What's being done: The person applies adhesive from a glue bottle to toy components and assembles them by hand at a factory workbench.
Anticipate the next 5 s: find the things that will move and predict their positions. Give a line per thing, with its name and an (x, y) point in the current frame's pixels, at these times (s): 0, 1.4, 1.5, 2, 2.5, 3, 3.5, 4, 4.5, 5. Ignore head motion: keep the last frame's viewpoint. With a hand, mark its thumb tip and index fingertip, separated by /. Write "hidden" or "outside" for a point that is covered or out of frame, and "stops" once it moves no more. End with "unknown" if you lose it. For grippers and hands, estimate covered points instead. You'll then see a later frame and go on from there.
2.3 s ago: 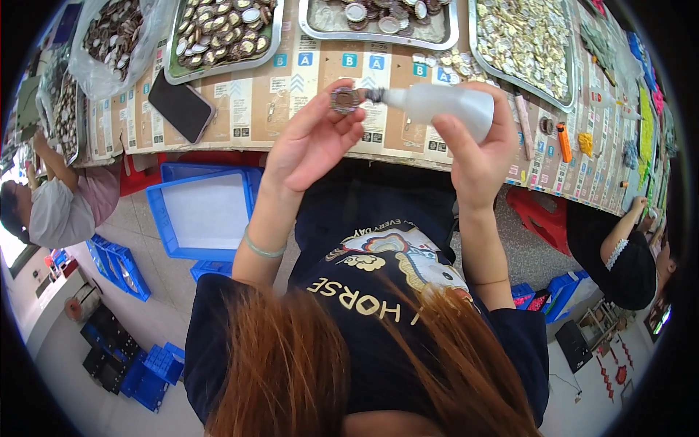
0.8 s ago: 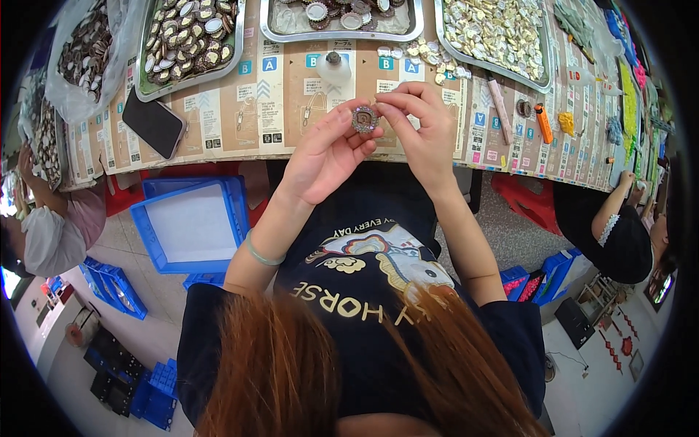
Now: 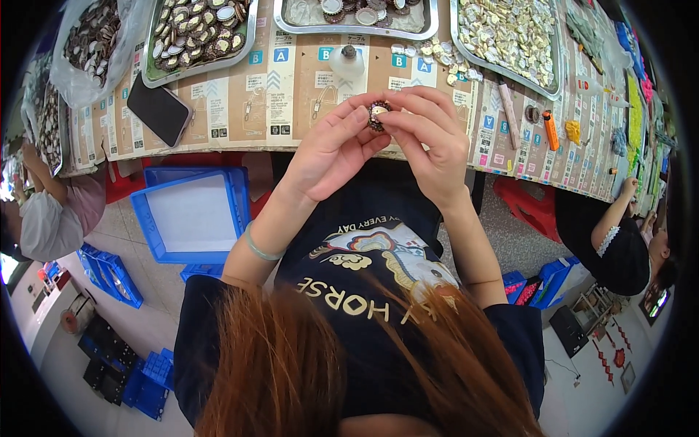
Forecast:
brown fluted toy base: (379, 116) (372, 124) (372, 126) (374, 131) (391, 124) (384, 126) (390, 131) (388, 130) (389, 135) (407, 151)
small gold toy insert: (379, 111) (370, 122) (371, 123) (373, 129) (392, 121) (383, 125) (389, 129) (389, 130) (391, 135) (410, 150)
left hand: (358, 108)/(379, 97) (363, 123)/(369, 106) (363, 124)/(370, 107) (365, 127)/(370, 110) (357, 118)/(370, 112) (361, 126)/(369, 107) (363, 130)/(378, 117) (373, 143)/(363, 106) (384, 153)/(374, 119) (403, 170)/(397, 141)
right hand: (393, 125)/(388, 114) (376, 142)/(389, 95) (377, 143)/(390, 96) (377, 150)/(387, 104) (406, 137)/(400, 110) (385, 150)/(403, 110) (398, 143)/(400, 111) (408, 134)/(394, 108) (406, 134)/(389, 112) (420, 148)/(404, 135)

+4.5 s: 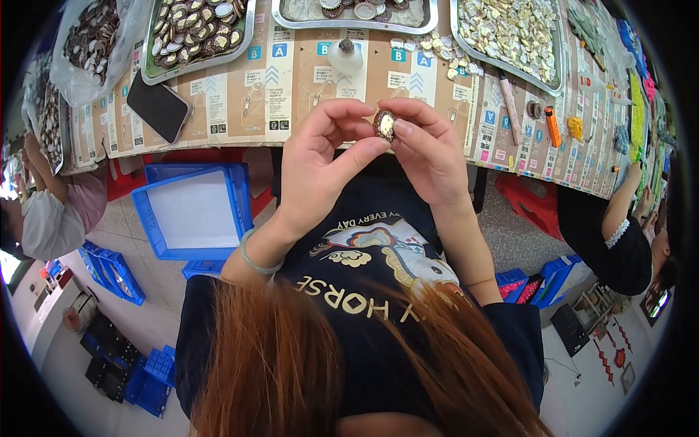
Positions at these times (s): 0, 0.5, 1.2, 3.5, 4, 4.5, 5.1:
brown fluted toy base: (384, 126) (404, 141) (413, 145) hidden hidden hidden hidden
small gold toy insert: (387, 126) (406, 140) (414, 144) hidden hidden hidden hidden
left hand: (379, 144)/(368, 109) (400, 162)/(393, 131) (403, 163)/(398, 135) unknown
right hand: (402, 124)/(384, 102) (416, 138)/(400, 125) (424, 144)/(409, 123) unknown

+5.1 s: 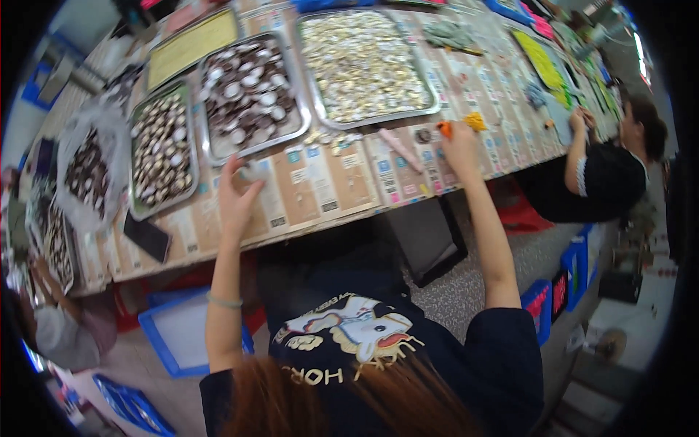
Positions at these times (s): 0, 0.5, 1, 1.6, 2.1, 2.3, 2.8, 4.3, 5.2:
translucent white glue bottle: (246, 178) (227, 221) (226, 303) (235, 290) (233, 289) (233, 288) (232, 287) (232, 288) (232, 281)
orange utility knife: (447, 130) (322, 216) (212, 281) (216, 274) (216, 273) (217, 272) (217, 272) (220, 272) (224, 287)
left hand: (260, 184)/(235, 157) (213, 251)/(201, 236) (205, 316)/(202, 313) (212, 305)/(211, 302) (209, 304)/(208, 302) (209, 303)/(207, 300) (208, 303)/(207, 301) (208, 305)/(207, 302) (213, 297)/(212, 289)
right hand: (446, 135)/(447, 127) (304, 250)/(288, 228) (195, 297)/(200, 295) (191, 281)/(197, 281) (195, 279)/(201, 282) (194, 278)/(201, 281) (195, 279)/(202, 283) (195, 280)/(204, 285) (204, 306)/(207, 297)

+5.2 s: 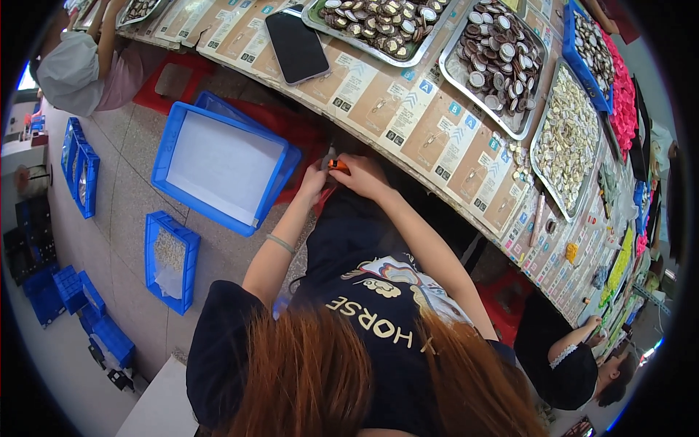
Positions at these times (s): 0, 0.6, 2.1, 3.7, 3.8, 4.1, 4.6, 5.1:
translucent white glue bottle: (328, 163) hidden (435, 171) (447, 119) (445, 114) (430, 88) (466, 172) (558, 236)
orange utility knife: (339, 166) (341, 185) (569, 255) stops
left hand: (331, 168)/(334, 159) (381, 195)/(386, 183) (505, 231)/(501, 198) (552, 159)/(541, 104) (552, 143)/(538, 91) (504, 90)/(492, 53) (518, 217)/(533, 167) (547, 265)/(563, 242)
right hand: (334, 174)/(343, 167) (386, 207)/(380, 198) unknown

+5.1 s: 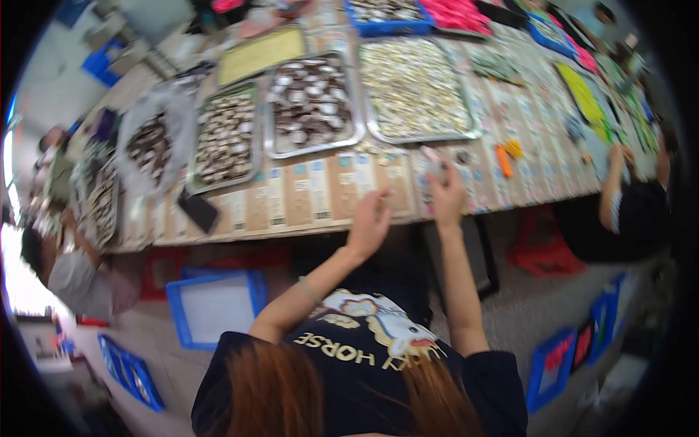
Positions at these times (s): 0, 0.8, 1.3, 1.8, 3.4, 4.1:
translucent white glue bottle: (437, 172) (428, 161) stops
left hand: (388, 209)/(383, 192) (378, 205)/(375, 204) (383, 200)/(381, 200) (377, 220)/(375, 217) (275, 262)/(274, 252) (284, 228)/(287, 217)
right hand: (430, 176)/(440, 162) (267, 176)/(276, 178) (270, 124)/(280, 122) (352, 241)/(357, 228) (347, 263)/(347, 256) (291, 265)/(282, 259)

